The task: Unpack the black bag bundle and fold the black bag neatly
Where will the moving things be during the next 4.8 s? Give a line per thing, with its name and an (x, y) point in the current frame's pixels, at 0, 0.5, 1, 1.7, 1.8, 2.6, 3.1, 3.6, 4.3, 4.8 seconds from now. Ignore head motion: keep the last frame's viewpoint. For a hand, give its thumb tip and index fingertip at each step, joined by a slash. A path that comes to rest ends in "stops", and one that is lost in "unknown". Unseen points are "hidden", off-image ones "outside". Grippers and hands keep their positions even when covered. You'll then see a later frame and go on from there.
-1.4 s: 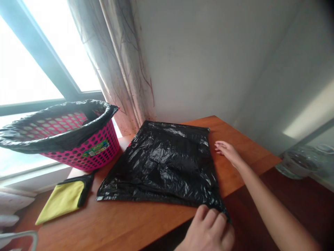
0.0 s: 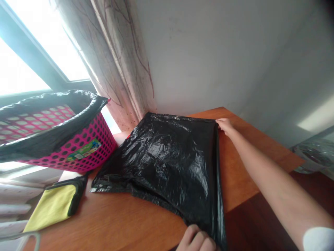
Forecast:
black plastic garbage bag: (172, 156) (173, 158) (173, 161) (176, 163) (176, 164) (176, 162) (175, 161) (173, 158) (179, 172) (173, 176)
right hand: (216, 122)/(215, 124) (216, 126)/(216, 122) (212, 132)/(211, 128) (215, 131)/(213, 127) (215, 130)/(214, 126) (217, 154)/(213, 145) (215, 155)/(212, 146) (217, 156)/(215, 149) (242, 150)/(239, 146) (257, 144)/(253, 144)

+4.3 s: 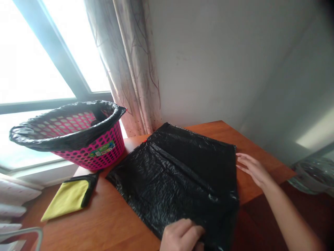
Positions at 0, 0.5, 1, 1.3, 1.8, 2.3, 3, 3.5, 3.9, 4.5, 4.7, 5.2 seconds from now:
black plastic garbage bag: (180, 178) (175, 178) (165, 181) (158, 179) (154, 178) (159, 178) (154, 177) (163, 181) (166, 179) (165, 181) (165, 180) (166, 177)
right hand: (238, 159)/(235, 156) (250, 154)/(247, 154) (193, 125)/(194, 127) (176, 130)/(178, 131) (184, 133)/(184, 132) (189, 132)/(190, 131) (182, 135)/(183, 134) (189, 136)/(189, 131) (176, 147)/(177, 139) (184, 138)/(183, 132) (195, 160)/(188, 155) (198, 181)/(192, 177)

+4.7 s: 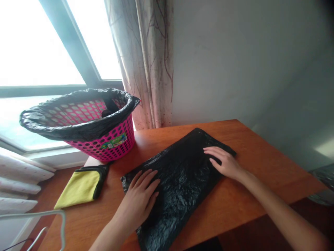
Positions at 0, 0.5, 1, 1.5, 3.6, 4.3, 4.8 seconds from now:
black plastic garbage bag: (178, 178) (179, 175) (179, 174) (178, 171) (171, 176) (158, 180) (166, 182)
left hand: (155, 192)/(161, 182) (163, 201)/(172, 194) (163, 200)/(173, 194) (219, 228)/(212, 205) unknown
right hand: (211, 160)/(203, 154) (214, 183)/(207, 177) (229, 161)/(224, 156) (204, 174)/(197, 169) (235, 161)/(228, 161) (221, 154)/(221, 153) (219, 137)/(218, 135)

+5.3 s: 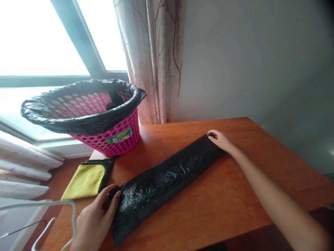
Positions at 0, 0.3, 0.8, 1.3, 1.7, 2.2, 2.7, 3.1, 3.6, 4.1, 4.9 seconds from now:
black plastic garbage bag: (167, 178) (167, 178) (165, 172) (162, 176) (164, 176) (162, 167) (168, 173) (169, 172) (163, 176) (150, 186) (123, 190)
left hand: (119, 194)/(117, 188) (128, 200)/(127, 181) (165, 214)/(169, 187) (170, 222)/(167, 190) (160, 220)/(165, 195) (170, 184)/(178, 175) (181, 162)/(181, 151) (169, 155)/(171, 148) (158, 158)/(160, 149) (116, 189)/(124, 179) (144, 200)/(139, 181)
right hand: (210, 137)/(207, 134) (207, 132)/(204, 127) (194, 132)/(192, 121) (178, 155)/(176, 144) (190, 136)/(188, 131) (194, 133)/(197, 134) (180, 126)/(180, 125) (184, 130)/(182, 131) (174, 143)/(173, 144) (143, 238)/(142, 225) (195, 179)/(189, 177)

